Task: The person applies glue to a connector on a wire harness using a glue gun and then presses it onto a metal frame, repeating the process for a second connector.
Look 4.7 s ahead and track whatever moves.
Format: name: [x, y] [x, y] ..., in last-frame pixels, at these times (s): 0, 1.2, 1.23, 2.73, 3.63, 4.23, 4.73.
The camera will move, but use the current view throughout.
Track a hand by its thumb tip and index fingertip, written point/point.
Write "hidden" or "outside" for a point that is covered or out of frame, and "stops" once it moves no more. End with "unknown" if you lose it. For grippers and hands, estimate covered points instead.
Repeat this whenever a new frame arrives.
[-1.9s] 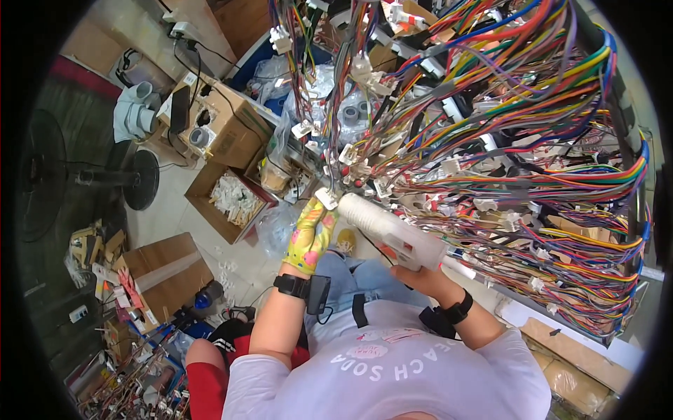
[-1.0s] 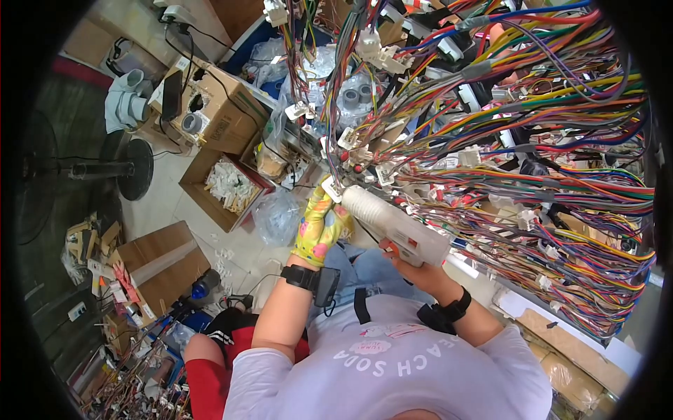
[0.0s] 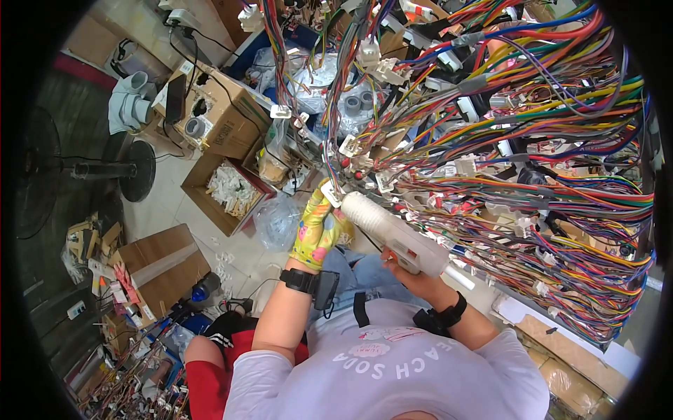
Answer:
left hand: [331, 202]/[330, 183] [326, 203]/[325, 182] [327, 203]/[326, 183] [316, 196]/[330, 187] stops

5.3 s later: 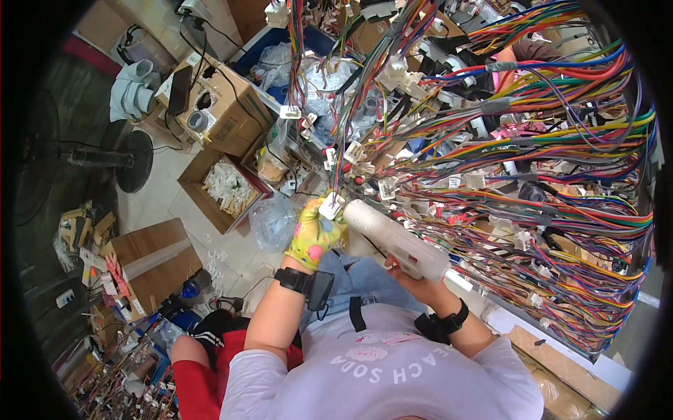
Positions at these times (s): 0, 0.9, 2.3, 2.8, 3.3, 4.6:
left hand: [317, 200]/[334, 193] [322, 201]/[332, 189] [340, 209]/[335, 189] stops

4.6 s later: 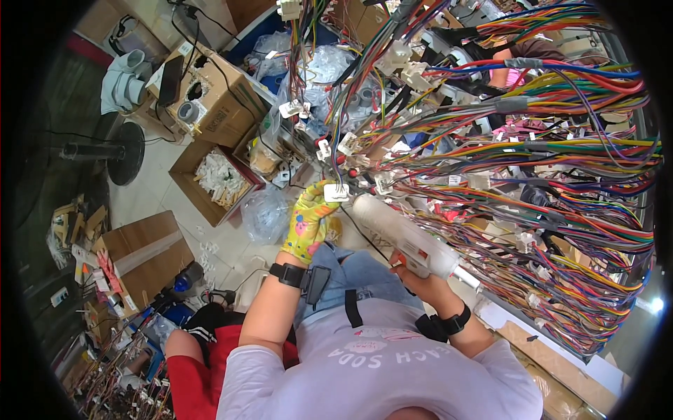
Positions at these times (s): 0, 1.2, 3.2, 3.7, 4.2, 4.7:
white hot glue gun: [406, 237] [403, 234] [435, 267] [466, 309] [457, 306] [484, 312]
multicolored wire harness with white connectors: [352, 84] [343, 81] outside stops
multicolored wire harness with white connectors: [510, 65] [510, 65] [510, 65] [501, 109] [508, 111] [514, 101]
left hand: [333, 202]/[329, 182] [331, 202]/[329, 184] [356, 180]/[364, 185] [398, 116]/[421, 78] [384, 198]/[409, 152] [431, 227]/[425, 185]
right hand: [400, 270]/[396, 249] [399, 269]/[394, 245] [414, 298]/[431, 275] [418, 334]/[454, 301] [436, 328]/[439, 297] [471, 337]/[493, 305]

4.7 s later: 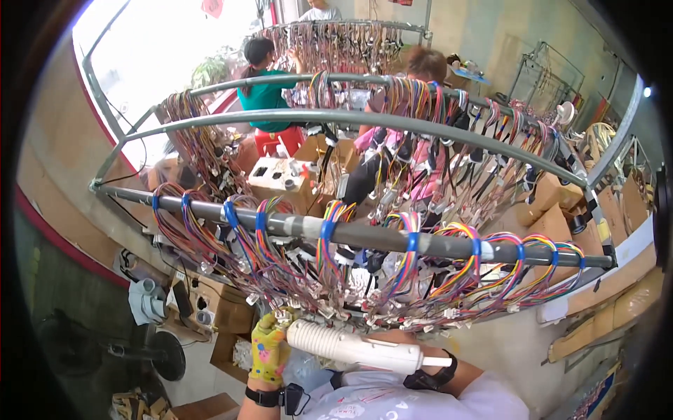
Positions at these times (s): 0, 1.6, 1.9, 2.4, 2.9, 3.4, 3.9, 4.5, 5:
multicolored wire harness with white connectors: [263, 268] [266, 260] [273, 256] [286, 252] stops
left hand: [286, 324]/[285, 309] [291, 320]/[279, 308] [297, 316]/[288, 307] [293, 317]/[282, 307] stops
right hand: [367, 366]/[352, 342] [354, 369]/[350, 343] [360, 371]/[356, 352] [354, 371]/[350, 355] stops

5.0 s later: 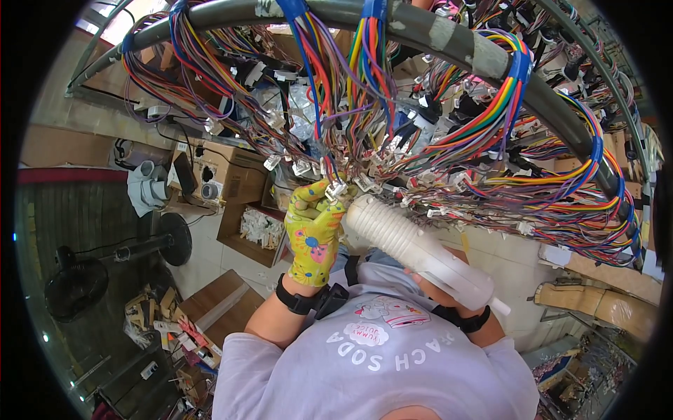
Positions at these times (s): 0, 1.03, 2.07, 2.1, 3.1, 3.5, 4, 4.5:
white hot glue gun: [420, 252] [425, 247] [424, 249] [425, 249] [420, 252] [421, 251] [424, 249] [398, 245]
multicolored wire harness with white connectors: [326, 100] [331, 97] [331, 98] [331, 98] [326, 102] [325, 103] [322, 102] [269, 106]
left hand: [342, 199]/[325, 181] [330, 199]/[325, 176] [326, 199]/[325, 176] [326, 199]/[325, 175] [314, 202]/[336, 182] [311, 198]/[337, 183] stops
right hand: [418, 275]/[411, 256] [416, 279]/[414, 249] [419, 277]/[416, 253] [419, 277]/[416, 255] [417, 278]/[413, 253] [420, 273]/[413, 255] [418, 277]/[415, 248] [405, 281]/[409, 247]

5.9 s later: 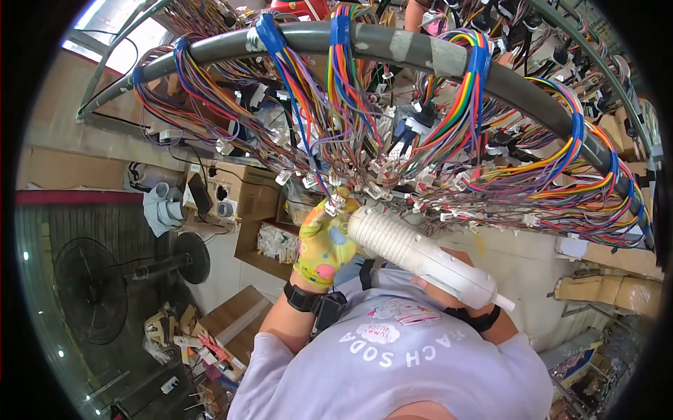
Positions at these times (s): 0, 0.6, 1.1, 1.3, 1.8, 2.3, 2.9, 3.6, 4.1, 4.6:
white hot glue gun: [422, 257] [423, 254] [425, 254] [425, 253] [425, 254] [425, 251] [421, 261] [431, 253] [438, 247] [454, 250]
multicolored wire harness with white connectors: [313, 118] [312, 117] [312, 117] [312, 118] [313, 117] [313, 117] [316, 117] [315, 118] [305, 117] [282, 119]
left hand: [319, 209]/[340, 192] [316, 210]/[338, 193] [325, 217]/[339, 195] [316, 209]/[338, 193] [321, 205]/[341, 193] [317, 208]/[344, 195] [315, 207]/[341, 196] [316, 207]/[343, 194] [313, 185]/[329, 167] [332, 193]/[350, 185]
right hand: [414, 284]/[414, 257] [418, 277]/[415, 259] [423, 276]/[416, 254] [423, 276]/[417, 252] [424, 277]/[416, 254] [426, 269]/[416, 250] [421, 288]/[415, 259] [430, 280]/[423, 254] [437, 279]/[436, 245] [453, 281]/[449, 251]

